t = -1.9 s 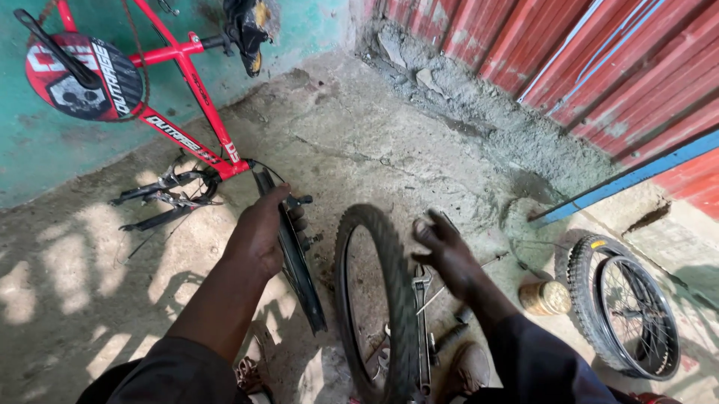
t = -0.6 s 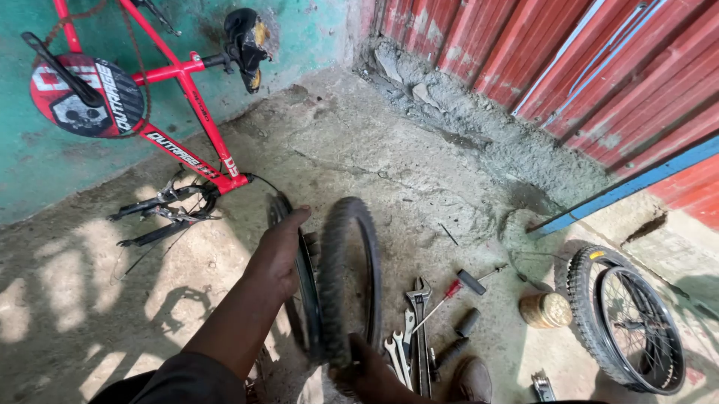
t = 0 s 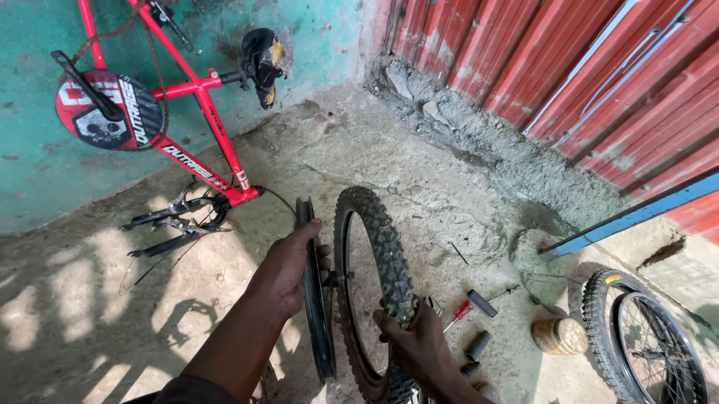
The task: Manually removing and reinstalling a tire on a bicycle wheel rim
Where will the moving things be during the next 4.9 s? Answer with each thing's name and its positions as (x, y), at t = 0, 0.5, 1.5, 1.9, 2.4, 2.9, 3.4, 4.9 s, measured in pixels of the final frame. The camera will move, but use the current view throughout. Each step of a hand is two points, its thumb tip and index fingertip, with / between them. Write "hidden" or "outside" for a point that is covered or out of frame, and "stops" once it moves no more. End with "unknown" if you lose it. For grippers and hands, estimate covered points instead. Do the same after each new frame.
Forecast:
black spoked bicycle wheel rim: (318, 290) (301, 293) (298, 287) (288, 279) (312, 336) (301, 340) (308, 335) (344, 325)
black knobby bicycle tire: (374, 294) (386, 291) (402, 305) (418, 302) (417, 313) (402, 328) (405, 322) (381, 317)
left hand: (313, 225)/(323, 234) (294, 226)/(309, 235) (308, 247)/(314, 255) (279, 260)/(286, 253) (290, 306)/(292, 282) (288, 312)/(293, 275) (313, 305)/(303, 297) (371, 269)/(367, 297)
right hand: (378, 319)/(387, 311) (386, 309)/(393, 304) (397, 310)/(418, 331) (410, 302)/(420, 312) (413, 307)/(421, 316) (390, 342)/(407, 334) (390, 342)/(403, 331) (420, 311)/(397, 331)

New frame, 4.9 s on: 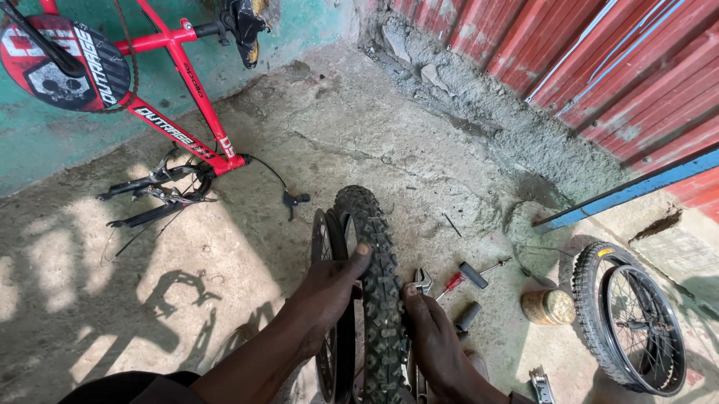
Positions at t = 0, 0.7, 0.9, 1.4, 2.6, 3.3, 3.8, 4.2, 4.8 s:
black spoked bicycle wheel rim: (333, 303) (336, 305) (347, 309) (358, 324) (285, 226) (322, 185) (314, 336) (307, 310) (318, 306)
black knobby bicycle tire: (373, 294) (379, 293) (389, 299) (400, 316) (445, 282) (426, 274) (439, 280) (425, 280) (412, 301)
left hand: (363, 245)/(359, 273) (372, 255)/(362, 297) (381, 266)/(357, 308) (383, 285)/(381, 308) (243, 197)/(253, 192) (234, 182)/(262, 179) (341, 308)/(339, 303) (320, 307)/(295, 256) (318, 274)/(324, 275)
right hand: (414, 289)/(390, 308) (410, 298)/(397, 224) (428, 297)/(381, 244) (423, 311)/(388, 276) (462, 257)/(501, 257) (450, 244)/(457, 250) (447, 252)/(462, 251) (437, 245)/(449, 247) (419, 280)/(417, 263)

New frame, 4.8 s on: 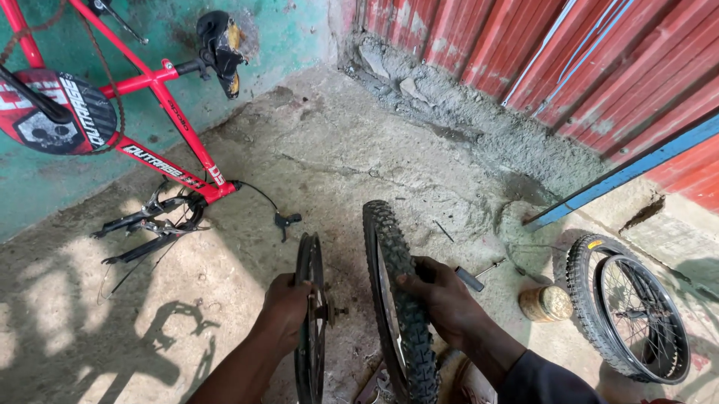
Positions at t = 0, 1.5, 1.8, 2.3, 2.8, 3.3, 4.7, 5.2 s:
black spoked bicycle wheel rim: (311, 318) (325, 312) (326, 314) (331, 315) (315, 346) (311, 348) (332, 335) (332, 335)
black knobby bicycle tire: (400, 303) (384, 312) stops
left hand: (309, 286)/(315, 286) (320, 302)/(330, 290) (325, 302)/(328, 288) (329, 294)/(324, 286) (332, 321)/(317, 299) (332, 320)/(305, 306) (328, 318)/(324, 338) (330, 322)/(325, 338)
right hand: (403, 281)/(403, 266) (406, 270)/(394, 281) (412, 264)/(394, 281) (406, 265)/(387, 278) (404, 266)/(384, 281) (406, 264)/(385, 283) (406, 265)/(389, 278) (404, 269)/(390, 278)

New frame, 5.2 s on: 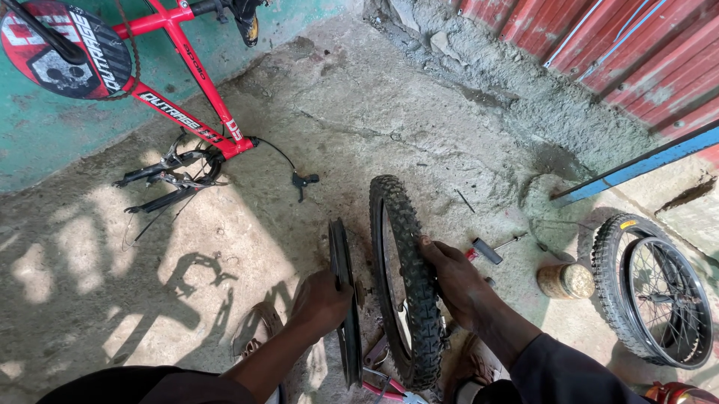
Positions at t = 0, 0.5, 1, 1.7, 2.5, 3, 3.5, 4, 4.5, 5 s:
black spoked bicycle wheel rim: (345, 301) (344, 299) (344, 300) (339, 297) (344, 306) (275, 241) (303, 255) (311, 279) (313, 285) (328, 289)
black knobby bicycle tire: (406, 283) (404, 283) (410, 284) (407, 282) (412, 281) (417, 243) (327, 291) stops
left hand: (343, 288)/(338, 304) (343, 283)/(338, 294) (340, 280)/(333, 280) (318, 243)/(299, 259) (315, 245)/(310, 242) (221, 127)/(254, 152) (283, 144)/(289, 113) (356, 178)/(348, 234) (367, 177)/(360, 233) (376, 181)/(363, 236)
right hand: (426, 240)/(409, 249) (423, 243)/(412, 247) (400, 265)/(412, 263) (398, 273)/(420, 265) (410, 265)/(414, 221) (424, 243)/(407, 217) (377, 295)/(363, 272) (363, 325)/(354, 302) (361, 309)/(354, 299) (374, 312)/(358, 310)

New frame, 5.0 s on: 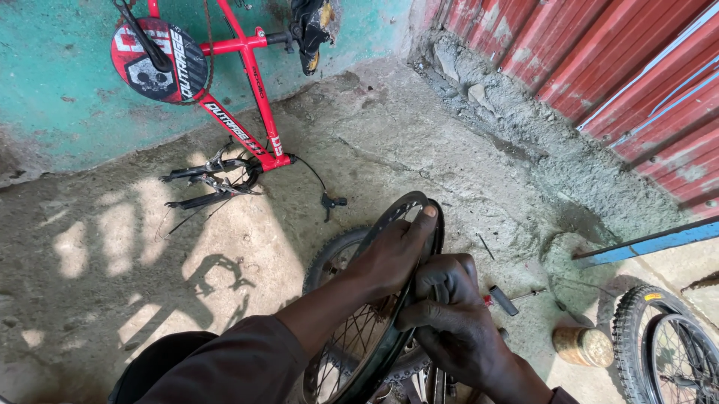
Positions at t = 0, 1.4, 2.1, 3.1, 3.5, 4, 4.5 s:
black spoked bicycle wheel rim: (371, 303) (370, 316) (370, 313) (376, 310) (377, 316) (337, 252) (318, 239)
left hand: (429, 211)/(406, 260) (435, 220)/(442, 228) (434, 220)/(424, 268) (440, 223)/(443, 224) (433, 218)/(431, 226) (354, 151)/(352, 183) (299, 128)/(306, 147)
right hand: (411, 332)/(399, 327) (405, 332)/(398, 317) (411, 337)/(404, 325) (411, 335)/(414, 317) (408, 341)/(393, 321) (410, 355)/(406, 337) (329, 358)/(337, 342)

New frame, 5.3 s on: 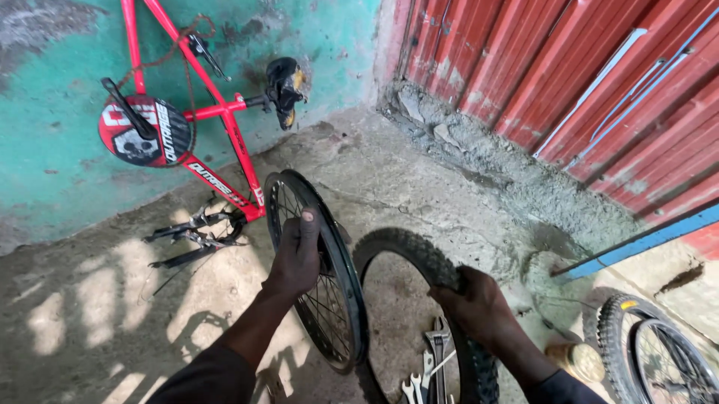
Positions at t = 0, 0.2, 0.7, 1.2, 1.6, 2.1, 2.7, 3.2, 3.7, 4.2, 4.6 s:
black spoked bicycle wheel rim: (318, 272) (326, 314) (338, 316) (343, 315) (339, 321) (342, 320) (335, 321) (346, 321) (340, 316) (347, 315) (350, 317)
black knobby bicycle tire: (421, 325) (417, 306) (453, 304) (436, 320) (444, 321) (435, 308) (379, 298) (388, 298) (384, 294) (376, 292) (375, 297)
left hand: (309, 213)/(322, 239) (313, 230)/(329, 258) (342, 240)/(348, 277) (350, 241)/(353, 275) (346, 239)/(346, 279) (337, 237)/(349, 270) (341, 241)/(353, 276) (342, 242)/(354, 271) (345, 239)/(358, 272) (348, 237)/(361, 253) (349, 238)/(370, 267)
right hand: (437, 290)/(444, 295) (446, 278)/(463, 265) (454, 275)/(470, 275) (441, 274)/(439, 299) (434, 289)/(447, 309) (445, 283)/(460, 278) (416, 294)/(418, 293) (405, 305)/(409, 302) (398, 302)/(408, 293) (406, 300)/(405, 279) (403, 307)/(405, 284)

